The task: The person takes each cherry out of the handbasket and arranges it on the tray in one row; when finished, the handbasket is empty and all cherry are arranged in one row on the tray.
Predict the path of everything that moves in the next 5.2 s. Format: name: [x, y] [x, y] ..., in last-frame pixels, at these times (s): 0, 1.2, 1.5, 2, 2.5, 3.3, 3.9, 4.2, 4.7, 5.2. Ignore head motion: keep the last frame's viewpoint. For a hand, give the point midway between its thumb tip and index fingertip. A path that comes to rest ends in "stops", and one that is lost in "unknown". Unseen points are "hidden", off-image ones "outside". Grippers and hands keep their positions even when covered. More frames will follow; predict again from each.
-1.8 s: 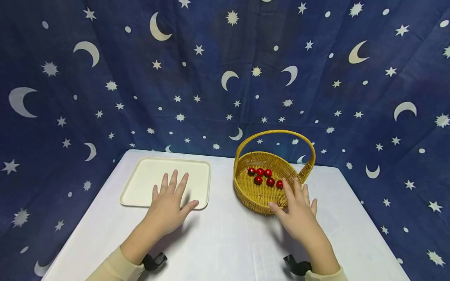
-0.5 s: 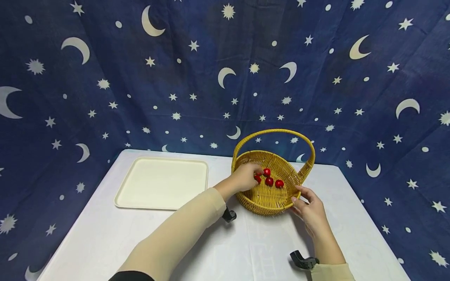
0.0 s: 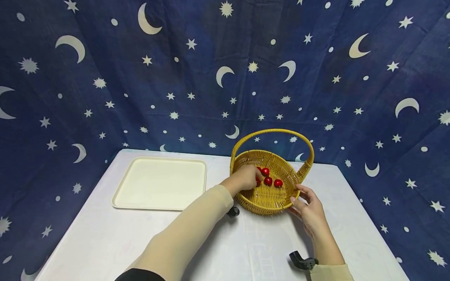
red cherry: [257, 183] [220, 185] [167, 169] [140, 170] stops
left hand: [258, 183] [224, 186] [172, 170] [143, 171] [147, 162] [245, 179] [270, 180] [268, 182] [269, 189] [272, 187]

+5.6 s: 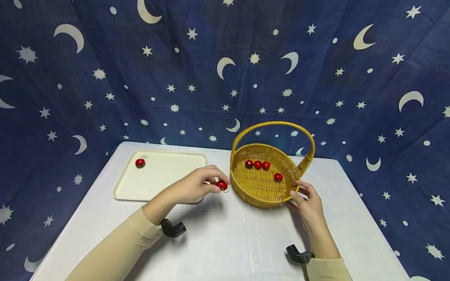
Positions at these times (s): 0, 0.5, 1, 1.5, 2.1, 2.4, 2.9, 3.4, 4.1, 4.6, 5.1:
red cherry: [221, 185] [161, 168] [160, 172] [154, 164] stops
left hand: [226, 188] [165, 170] [163, 172] [155, 165] [155, 163] [157, 161] [155, 162] [185, 171] [253, 176] [257, 169] [257, 164]

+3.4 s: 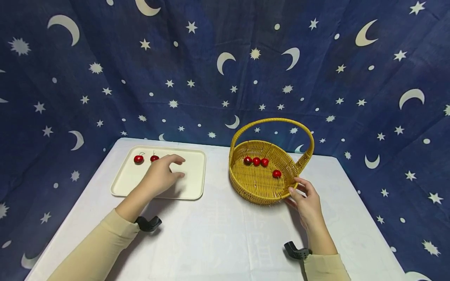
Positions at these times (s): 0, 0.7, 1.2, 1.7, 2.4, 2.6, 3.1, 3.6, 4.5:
red cherry: [247, 161] [247, 161] hidden hidden [255, 167] [256, 171] [257, 176] [269, 174] [175, 158]
left hand: [184, 168] [252, 174] [256, 166] [256, 162] [256, 169] [257, 173] [257, 179] [272, 179] [178, 160]

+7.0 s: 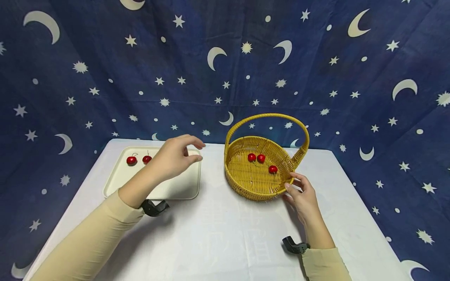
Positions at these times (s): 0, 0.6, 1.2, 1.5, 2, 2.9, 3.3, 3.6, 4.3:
red cherry: [252, 158] [252, 157] [253, 157] [253, 160] [256, 178] [252, 171] [213, 173] [182, 164] [174, 162]
left hand: [205, 153] [261, 168] [257, 160] [256, 162] [257, 180] [257, 175] [217, 176] [186, 166] [175, 163]

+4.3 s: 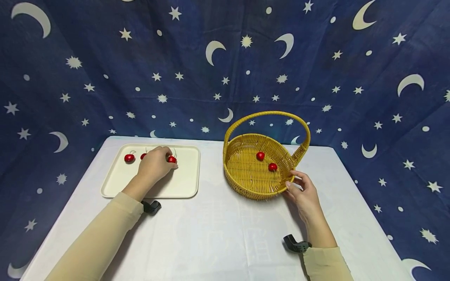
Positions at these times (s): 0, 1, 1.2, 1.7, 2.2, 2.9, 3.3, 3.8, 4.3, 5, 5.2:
red cherry: [260, 156] [260, 156] [260, 156] [260, 156] [260, 156] [260, 156] [260, 156] [262, 156] [260, 164] [268, 164] [262, 167]
left hand: [173, 161] [173, 161] [170, 154] [191, 158] [246, 171] [270, 148] [266, 154] [265, 158] [261, 165] [269, 167] [264, 172]

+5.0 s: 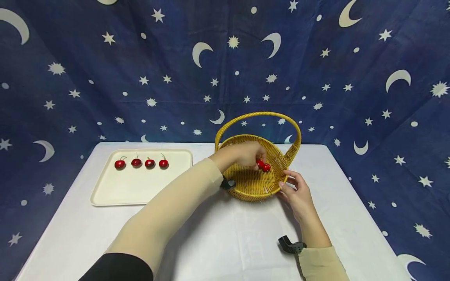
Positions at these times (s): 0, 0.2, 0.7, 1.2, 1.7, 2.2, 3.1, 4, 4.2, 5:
red cherry: [260, 165] [253, 169] [199, 173] [173, 162] [176, 164] stops
left hand: [261, 168] [256, 173] [203, 176] [176, 164] [177, 166] [177, 164] [227, 178] [269, 160] [269, 161] [266, 173]

